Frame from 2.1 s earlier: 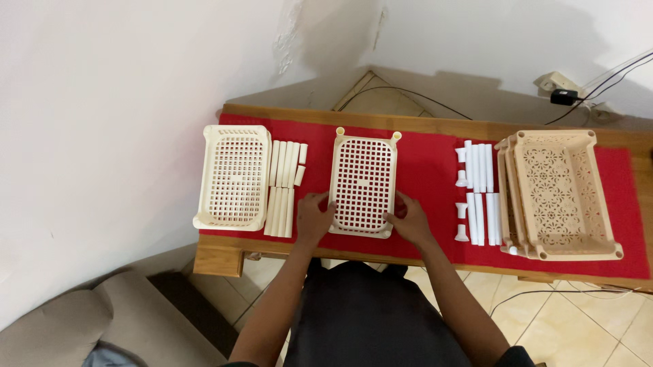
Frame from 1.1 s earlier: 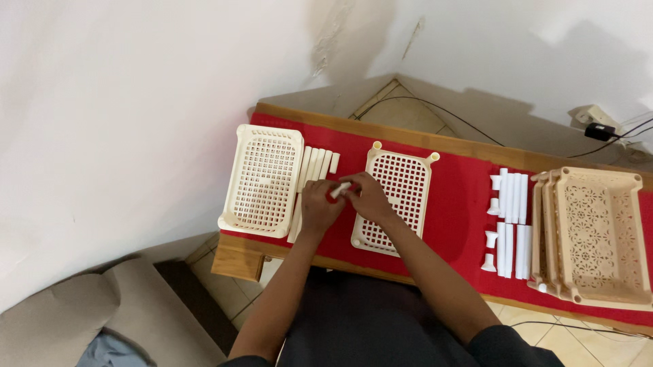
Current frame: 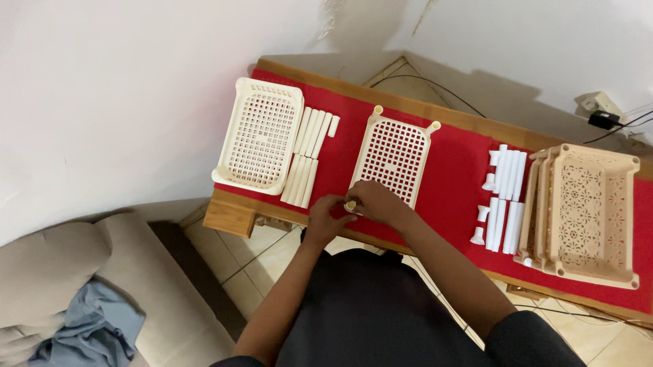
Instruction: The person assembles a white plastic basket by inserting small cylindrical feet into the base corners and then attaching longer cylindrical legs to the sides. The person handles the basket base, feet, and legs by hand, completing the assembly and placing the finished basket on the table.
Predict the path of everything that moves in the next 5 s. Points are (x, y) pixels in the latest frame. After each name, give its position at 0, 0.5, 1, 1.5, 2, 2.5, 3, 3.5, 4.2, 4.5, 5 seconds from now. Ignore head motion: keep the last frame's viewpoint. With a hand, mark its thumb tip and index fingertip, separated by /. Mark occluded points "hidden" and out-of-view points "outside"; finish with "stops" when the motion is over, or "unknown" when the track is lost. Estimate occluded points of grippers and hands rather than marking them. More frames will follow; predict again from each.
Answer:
short cream cylindrical foot: (334, 125) (334, 125) (334, 125) (334, 125) (334, 125) (334, 125) (334, 125) (333, 126) (351, 141) (381, 155) (435, 179)
left hand: (355, 219)/(345, 202) (350, 211)/(344, 200) (349, 208)/(345, 200) (344, 207)/(342, 202) (346, 204)/(344, 199) (346, 205)/(345, 197) (336, 197)/(345, 189) (336, 161)/(330, 132) (345, 147)/(348, 140) (373, 158)/(374, 152) (421, 184)/(424, 171)
right hand: (351, 210)/(350, 202) (352, 211)/(347, 201) (355, 211)/(351, 202) (352, 210)/(350, 203) (344, 202)/(354, 204) (339, 202)/(355, 203) (347, 172)/(360, 187) (336, 146)/(341, 118) (351, 161)/(356, 129) (377, 176)/(387, 139) (429, 193)/(443, 166)

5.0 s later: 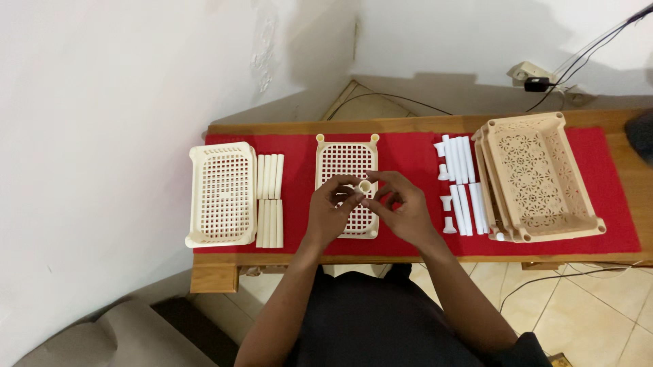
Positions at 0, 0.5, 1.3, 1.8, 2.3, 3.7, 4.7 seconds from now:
short cream cylindrical foot: (363, 189) (375, 194) (373, 224) (372, 227) (369, 225) hidden hidden
left hand: (361, 195)/(360, 183) (372, 200)/(367, 186) (355, 240)/(361, 212) (354, 239)/(364, 215) stops
right hand: (365, 202)/(368, 175) (374, 204)/(376, 187) (372, 228)/(373, 219) (376, 230)/(374, 222) (378, 234)/(375, 227) (385, 238)/(378, 231) (380, 235)/(374, 226)

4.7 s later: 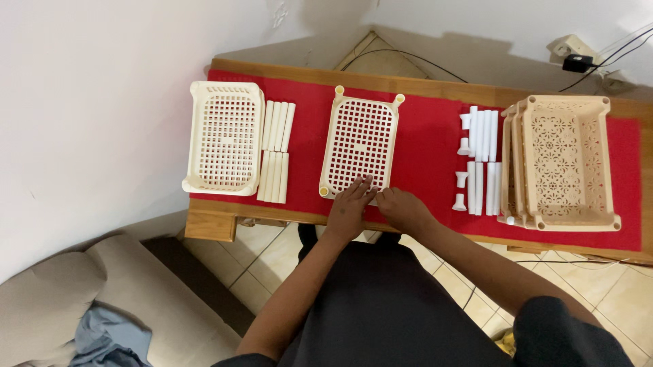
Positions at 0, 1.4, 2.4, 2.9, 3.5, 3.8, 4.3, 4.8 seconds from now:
cream plastic lattice basket: (360, 148) (360, 148) (382, 98) (383, 108) (388, 156) (388, 140) (383, 132) (374, 150)
left hand: (360, 209)/(376, 188) (326, 145)/(321, 138) (326, 101)/(332, 91) (320, 122)/(326, 103) (324, 144)/(314, 125) (324, 152)/(312, 133) (330, 162)/(312, 140) (318, 164)/(312, 171)
right hand: (388, 207)/(383, 197) (400, 148)/(399, 151) (440, 107)/(439, 92) (451, 130)/(452, 104) (456, 160)/(444, 129) (525, 107)/(525, 94) (452, 149)/(459, 131) (432, 161)/(435, 143)

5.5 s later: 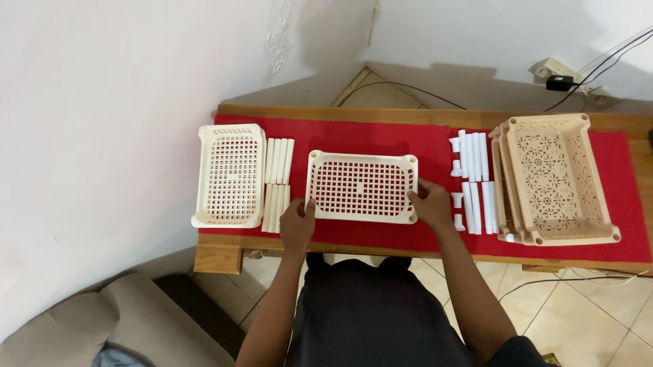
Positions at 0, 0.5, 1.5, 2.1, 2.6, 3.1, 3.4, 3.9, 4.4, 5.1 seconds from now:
long cream cylindrical leg: (286, 198) (286, 198) (276, 208) (276, 204) (274, 186) (358, 176) (376, 184) (371, 193) (343, 190) (307, 203)
left hand: (312, 200)/(307, 206) (311, 199)/(306, 204) (289, 222)/(279, 217) (288, 227)/(282, 224) (285, 210)/(281, 210) (358, 198)/(349, 190) (358, 180)/(353, 165) (340, 177)/(338, 200) (322, 187)/(326, 192) (327, 212)/(307, 190)
right hand: (410, 194)/(413, 180) (407, 192)/(410, 177) (358, 168)/(361, 152) (288, 208)/(284, 201) (300, 199)/(298, 192) (368, 189)/(366, 184) (397, 190)/(391, 201) (386, 193)/(383, 187) (355, 196)/(350, 183) (321, 197)/(323, 194)

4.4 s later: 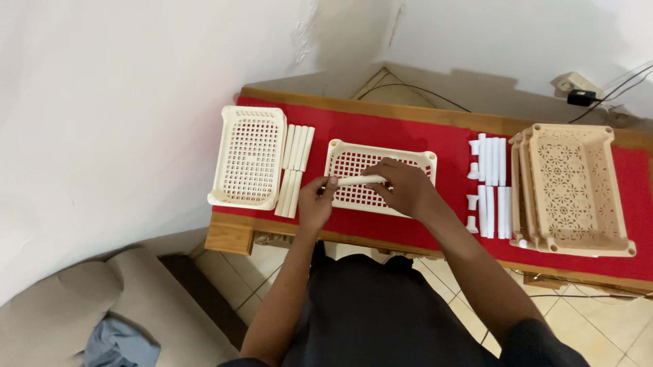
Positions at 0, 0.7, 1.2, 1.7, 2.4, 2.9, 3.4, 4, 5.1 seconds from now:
cream plastic lattice basket: (379, 180) (380, 176) (382, 174) (387, 172) (394, 174) (388, 172) (390, 173) (387, 177) (387, 177)
long cream cylindrical leg: (359, 180) (323, 191) (321, 193) (323, 193) hidden hidden hidden (327, 182) (327, 182)
left hand: (335, 177)/(338, 184) (336, 204)/(317, 181) (338, 198)/(321, 175) (340, 198)/(339, 186) (348, 199)/(342, 189) (343, 194)/(334, 179) (344, 198)/(340, 188) (307, 209)/(298, 203) (306, 211)/(296, 206)
right hand: (370, 187)/(366, 174) (333, 187)/(336, 185) (337, 189)/(336, 188) (334, 192)/(339, 188) (347, 192)/(351, 191) (333, 195)/(340, 190) (296, 190)/(335, 194) (313, 216)/(329, 227) (298, 213)/(295, 203)

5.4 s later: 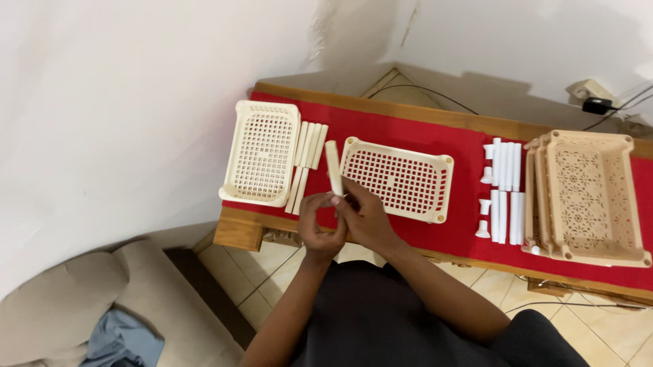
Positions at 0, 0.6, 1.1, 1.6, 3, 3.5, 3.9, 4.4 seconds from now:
cream plastic lattice basket: (393, 180) (393, 180) (384, 169) (382, 161) stops
long cream cylindrical leg: (335, 169) (471, 162) (475, 202) (460, 190) (447, 191) (443, 191) (440, 191) (436, 191)
left hand: (340, 206)/(329, 194) (415, 226)/(418, 210) (387, 205)/(405, 197) (398, 199)/(405, 185) (407, 199)/(408, 178) stops
right hand: (335, 200)/(334, 178) (474, 186)/(469, 164) (476, 208)/(482, 202) (463, 197)/(469, 188) (464, 198)/(457, 189) (453, 202)/(438, 190) (456, 206)/(443, 191) (448, 205)/(446, 185)

